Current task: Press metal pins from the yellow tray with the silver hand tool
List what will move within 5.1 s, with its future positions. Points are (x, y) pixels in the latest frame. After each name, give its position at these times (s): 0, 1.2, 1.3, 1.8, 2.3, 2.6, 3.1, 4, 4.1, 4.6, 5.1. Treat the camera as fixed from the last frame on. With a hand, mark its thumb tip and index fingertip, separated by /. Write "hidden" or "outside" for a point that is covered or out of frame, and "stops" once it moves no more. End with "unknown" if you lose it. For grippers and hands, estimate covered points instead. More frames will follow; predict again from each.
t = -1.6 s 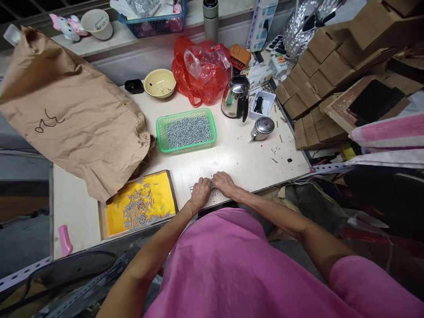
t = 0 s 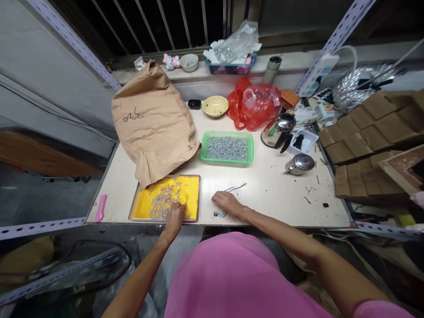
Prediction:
silver hand press pliers: (224, 201) (227, 199) (227, 199) (227, 199) (225, 201) (226, 202) (234, 201) (236, 200) (233, 197) (226, 199) (222, 201)
left hand: (183, 208)/(186, 210) (222, 205)/(219, 208) (222, 206)/(219, 209) (222, 208)/(218, 209) (222, 212)/(217, 212) (222, 212)/(217, 213) (233, 208)/(237, 196) (234, 204)/(238, 197) (234, 206)/(239, 201) (234, 219)/(239, 214) (182, 193)/(184, 190)
right hand: (215, 198)/(215, 200) (241, 208)/(238, 207) (241, 208)/(238, 207) (242, 208)/(237, 207) (237, 210)/(234, 186) (237, 207)/(235, 191) (238, 210)/(237, 195) (240, 205)/(241, 197) (240, 203)/(241, 196) (237, 191)/(234, 192) (213, 211)/(214, 213)

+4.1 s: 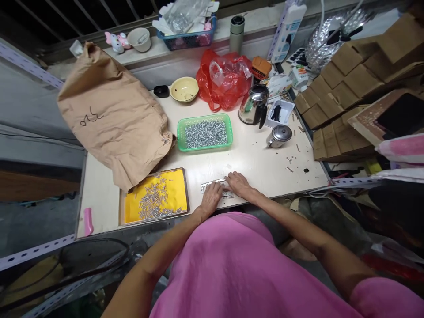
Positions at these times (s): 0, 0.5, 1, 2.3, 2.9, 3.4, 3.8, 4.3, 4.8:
silver hand press pliers: (219, 185) (212, 188) (208, 190) (211, 190) stops
left hand: (220, 192)/(224, 187) (221, 205)/(226, 199) (166, 192)/(168, 189) (208, 197)/(204, 201) (210, 199)/(204, 201) (207, 200)/(203, 202) (209, 201)/(203, 202) (210, 201)/(203, 203) (207, 196)/(205, 197)
right hand: (226, 188)/(226, 181) (221, 178)/(218, 179) (201, 202)/(202, 204) (225, 196)/(223, 196) (226, 195)/(224, 196) (227, 195)/(224, 196) (222, 196)/(220, 179) (223, 197)/(218, 175) (222, 194)/(221, 184)

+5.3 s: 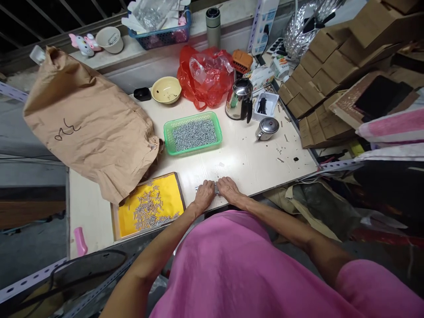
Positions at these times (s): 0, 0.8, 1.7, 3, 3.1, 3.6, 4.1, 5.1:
silver hand press pliers: (215, 187) (214, 187) (205, 190) stops
left hand: (214, 193)/(215, 187) (212, 195)/(215, 189) (171, 215)/(173, 217) (196, 199)/(197, 201) (199, 197)/(200, 200) (203, 197)/(202, 201) stops
right hand: (219, 190)/(218, 186) (219, 191)/(218, 184) (198, 202)/(199, 204) (219, 190)/(218, 191) (220, 188)/(218, 189) (222, 188)/(219, 189) (221, 188)/(219, 189) (219, 192)/(209, 172)

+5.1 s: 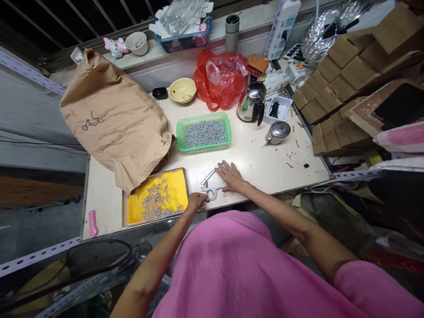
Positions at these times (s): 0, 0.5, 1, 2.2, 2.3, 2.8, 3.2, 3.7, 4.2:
right hand: (223, 190)/(215, 170) (221, 187)/(217, 175) (222, 186)/(219, 176) (224, 180)/(221, 176) (226, 174)/(223, 174) (206, 192)/(206, 192) (193, 190)/(195, 190) (205, 180)/(203, 177) (224, 187)/(223, 186)

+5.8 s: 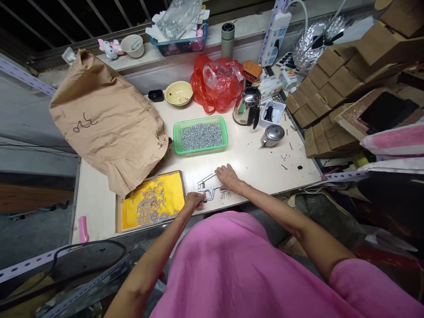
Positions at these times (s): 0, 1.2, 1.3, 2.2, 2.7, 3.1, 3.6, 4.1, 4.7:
silver hand press pliers: (208, 186) (214, 181) (214, 181) (206, 185) (204, 185) (200, 191) (206, 187) stops
left hand: (207, 196)/(204, 199) (215, 181)/(216, 182) (214, 181)/(216, 181) (210, 203)/(214, 198) (180, 200)/(183, 200) (178, 201)/(181, 202) (201, 192)/(200, 194) unknown
right hand: (220, 188)/(215, 173) (220, 178)/(219, 180) (220, 179)/(219, 179) (205, 188)/(204, 189) (194, 192)/(194, 194) (185, 170)/(180, 164) (222, 191)/(220, 191) stops

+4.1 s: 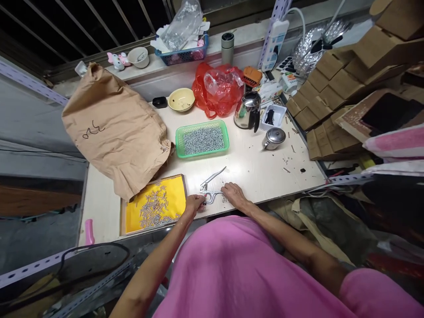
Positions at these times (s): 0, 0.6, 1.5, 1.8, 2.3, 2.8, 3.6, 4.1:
right hand: (225, 192)/(224, 193) (225, 192)/(224, 193) (221, 194)/(217, 174) (221, 191)/(220, 181) (222, 188)/(220, 184) (221, 186)/(221, 185) (219, 176)/(216, 177) (203, 201)/(205, 203)

